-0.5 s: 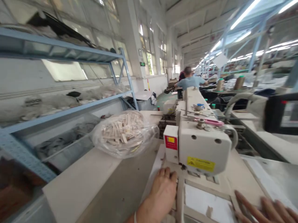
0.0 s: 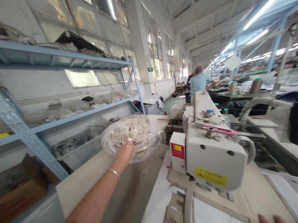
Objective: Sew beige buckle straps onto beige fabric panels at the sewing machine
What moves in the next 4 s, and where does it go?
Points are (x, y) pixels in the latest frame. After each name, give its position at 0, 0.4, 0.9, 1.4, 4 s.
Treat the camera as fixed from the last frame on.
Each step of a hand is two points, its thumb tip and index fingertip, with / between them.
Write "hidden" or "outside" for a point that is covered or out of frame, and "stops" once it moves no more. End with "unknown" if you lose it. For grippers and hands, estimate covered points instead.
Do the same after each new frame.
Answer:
beige fabric panel: (244, 193) (243, 191) (243, 191) (243, 191) (246, 186)
beige buckle strap: (130, 140) (162, 190) outside outside outside
left hand: (135, 147)/(134, 147) (148, 180)/(153, 180) (187, 193)/(184, 196) (202, 216)/(203, 209) outside

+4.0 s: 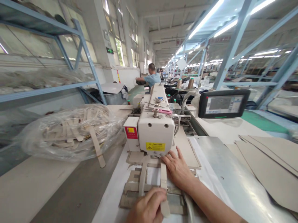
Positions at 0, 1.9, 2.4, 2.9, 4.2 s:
beige fabric panel: (175, 147) (171, 158) (171, 158) (176, 153) (164, 165)
beige buckle strap: (164, 187) (156, 207) (167, 200) (168, 195) hidden
left hand: (157, 207)/(167, 203) outside outside (165, 220)/(175, 222) unknown
right hand: (166, 164)/(160, 161) (163, 185)/(157, 169) (172, 179)/(159, 169) (170, 173)/(162, 162) (173, 170)/(172, 171)

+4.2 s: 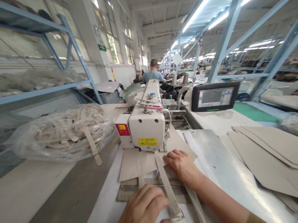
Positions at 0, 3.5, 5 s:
beige fabric panel: hidden (175, 163) (168, 147)
right hand: (167, 163)/(167, 164) (197, 196)/(183, 182) (175, 168)/(172, 155)

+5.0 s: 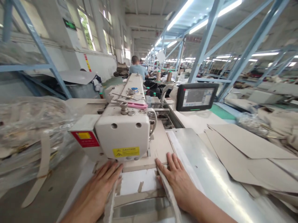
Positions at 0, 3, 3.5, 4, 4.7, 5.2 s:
beige buckle strap: (43, 170) (139, 205) (143, 200) (143, 202) (139, 209) (135, 211)
right hand: (159, 175)/(156, 159) (149, 173)/(139, 170) (144, 169)/(139, 169) (144, 165)/(140, 166) (144, 172)/(137, 164) (142, 169)/(135, 165)

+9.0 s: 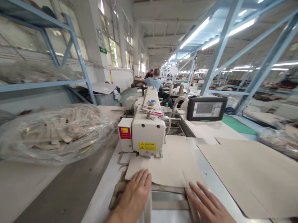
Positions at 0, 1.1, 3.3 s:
beige fabric panel: (167, 162) (159, 151) (168, 153)
left hand: (141, 185)/(152, 176) (135, 162)/(142, 160) (135, 175)/(139, 163)

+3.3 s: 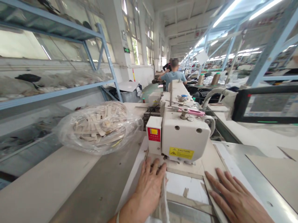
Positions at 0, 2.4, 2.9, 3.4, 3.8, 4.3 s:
beige buckle strap: hidden (159, 213) outside (195, 220) (189, 216) (188, 209)
left hand: (162, 178)/(165, 165) outside outside outside (182, 202)/(194, 197) (178, 194)/(192, 186)
right hand: (211, 194)/(204, 174) (199, 214)/(189, 189) (187, 214)/(186, 214) (195, 218)/(184, 207) (189, 182)/(179, 172) (187, 175)/(178, 167)

